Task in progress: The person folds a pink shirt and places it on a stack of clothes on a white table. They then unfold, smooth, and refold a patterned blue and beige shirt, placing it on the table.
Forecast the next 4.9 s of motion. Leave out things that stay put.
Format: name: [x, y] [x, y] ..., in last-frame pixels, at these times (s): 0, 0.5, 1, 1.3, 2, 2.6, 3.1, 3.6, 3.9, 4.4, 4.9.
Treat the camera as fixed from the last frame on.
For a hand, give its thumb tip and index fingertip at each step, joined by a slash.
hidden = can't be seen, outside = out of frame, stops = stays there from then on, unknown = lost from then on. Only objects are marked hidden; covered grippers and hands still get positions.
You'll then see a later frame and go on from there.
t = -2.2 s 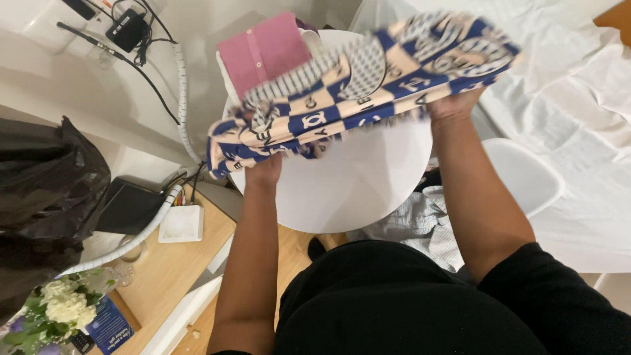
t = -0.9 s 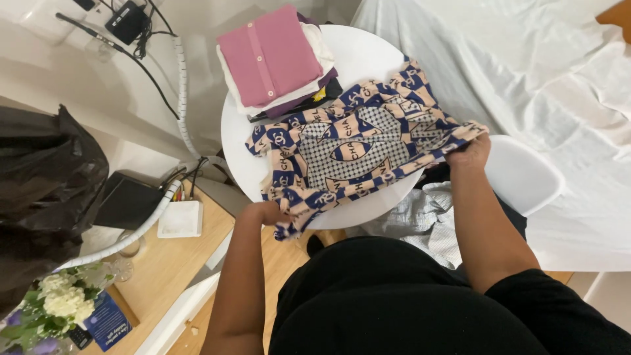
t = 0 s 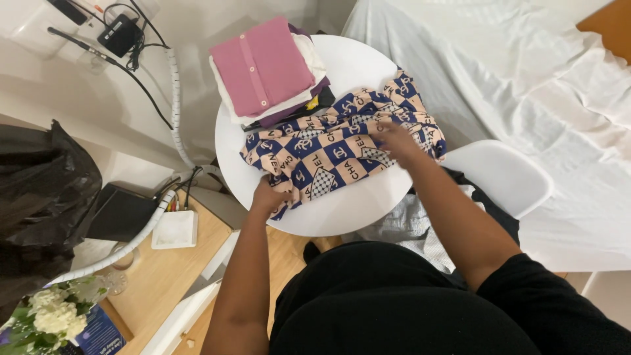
blue and beige patterned shirt: [343, 143] [348, 135] [345, 147] [344, 153] [342, 153] [341, 149] [341, 143] [341, 148] [343, 149] [343, 152] [344, 159]
left hand: [294, 197]/[273, 177] [299, 205]/[296, 183] [282, 187]/[278, 135] [287, 213]/[280, 186] [289, 198]/[285, 200] [279, 178]/[288, 175] [292, 189]/[290, 166] [296, 202]/[268, 188] [295, 204]/[284, 201] [282, 194]/[265, 191] [269, 228]/[265, 221]
right hand: [374, 132]/[378, 124] [330, 159]/[319, 130] [355, 180]/[345, 169] [364, 189]/[350, 175] [358, 197]/[347, 181] [342, 186]/[336, 184] [347, 179]/[326, 161] [351, 181]/[350, 153] [356, 185]/[357, 165] [362, 188]/[364, 174] [370, 197]/[369, 181]

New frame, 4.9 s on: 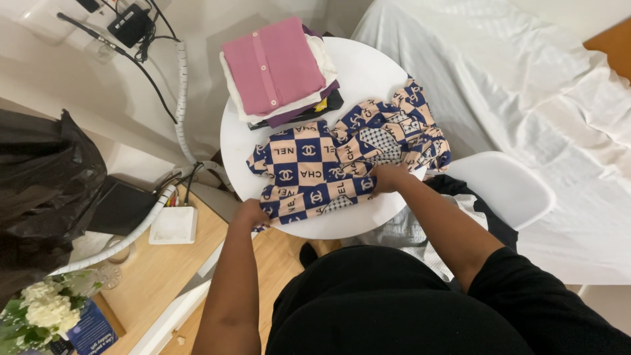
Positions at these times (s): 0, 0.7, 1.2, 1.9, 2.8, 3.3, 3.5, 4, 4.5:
blue and beige patterned shirt: [347, 158] [337, 169] [335, 168] [330, 174] [326, 177] [328, 169] [327, 173] [327, 165] [326, 168]
left hand: [269, 224]/[265, 216] [239, 205]/[214, 193] [341, 219]/[344, 192] [299, 207]/[299, 208] [308, 207]/[299, 201] [344, 217]/[336, 174] [333, 218]/[327, 192] [307, 176]/[307, 170] [302, 169]/[299, 167]
right hand: [372, 198]/[371, 181] [363, 202]/[358, 186] [366, 211]/[359, 197] [380, 200]/[377, 196] [402, 183]/[396, 178] [382, 192]/[380, 181] [406, 195]/[395, 178] [379, 183]/[382, 162] [415, 151]/[416, 136]

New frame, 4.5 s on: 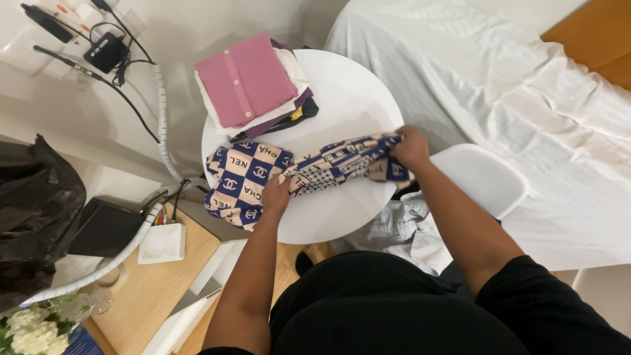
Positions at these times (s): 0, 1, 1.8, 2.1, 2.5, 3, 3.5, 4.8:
blue and beige patterned shirt: [311, 173] [313, 185] [309, 177] [309, 176] [296, 157] [297, 153] [301, 156] [319, 167]
left hand: [287, 176]/[285, 175] [304, 209]/[295, 192] [327, 214]/[328, 193] [317, 211]/[317, 187] [275, 196]/[268, 171] [311, 195]/[311, 176] [307, 195]/[304, 184] [320, 206]/[317, 181]
right hand: [394, 149]/[393, 134] [417, 186]/[407, 177] [374, 165]/[365, 145] [382, 163]/[385, 150] [341, 141]/[343, 126] [379, 144]/[392, 144] [403, 140]/[393, 140] [375, 168]/[367, 149]

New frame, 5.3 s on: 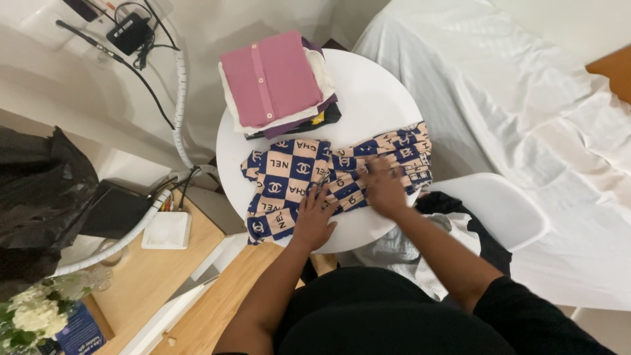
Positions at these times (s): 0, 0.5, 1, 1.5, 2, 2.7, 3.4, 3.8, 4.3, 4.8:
blue and beige patterned shirt: [337, 180] [334, 177] [336, 188] [334, 188] [337, 186] [342, 188] [339, 191] [343, 192] [343, 197] [341, 189]
left hand: [336, 225]/[338, 202] [305, 219]/[298, 193] [293, 231]/[269, 200] [279, 226]/[263, 210] [275, 221]/[260, 206] [307, 227]/[316, 213] [313, 246]/[321, 227] [332, 237]/[330, 219] [312, 208]/[322, 207] [299, 218]/[303, 217]
right hand: [369, 187]/[357, 167] [358, 207]/[349, 185] [325, 163]/[335, 160] [317, 161]/[316, 154] [322, 160]/[313, 140] [316, 178]/[318, 178] [322, 147]/[321, 142] [318, 155]/[324, 154] [305, 181]/[290, 172] [362, 181]/[361, 185]

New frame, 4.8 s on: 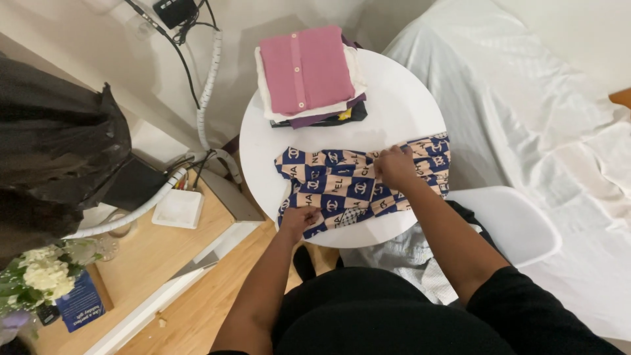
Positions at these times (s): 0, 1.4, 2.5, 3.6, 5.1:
blue and beige patterned shirt: [360, 184] [363, 179] [363, 178] [364, 177] [361, 166]
left hand: [314, 208]/[317, 208] [308, 203]/[309, 206] [317, 198]/[311, 181] [336, 161]/[333, 161] [354, 193]/[353, 173]
right hand: [383, 178]/[380, 182] [384, 179]/[393, 166] [363, 217]/[362, 209] [336, 222]/[333, 188] [353, 222]/[351, 188]

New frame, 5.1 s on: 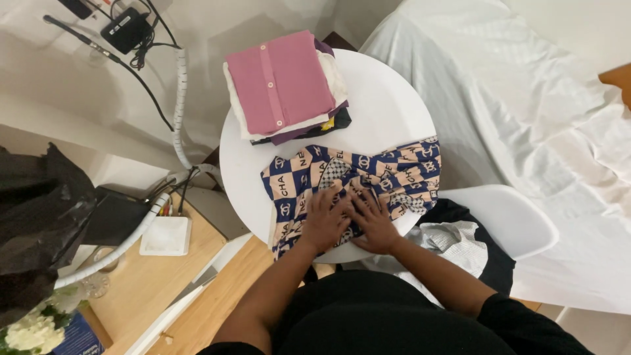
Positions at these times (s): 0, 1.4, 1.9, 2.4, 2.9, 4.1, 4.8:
left hand: [346, 213]/[343, 194] [332, 233]/[351, 207] [341, 253]/[353, 208] [360, 252]/[360, 215] [375, 219]/[374, 188] [363, 209]/[365, 191] [320, 196]/[323, 183]
right hand: [348, 240]/[342, 207] [376, 225]/[360, 196] [369, 229]/[360, 195] [375, 210]/[368, 192] [385, 194]/[384, 183] [365, 204]/[363, 194] [383, 207]/[380, 197]

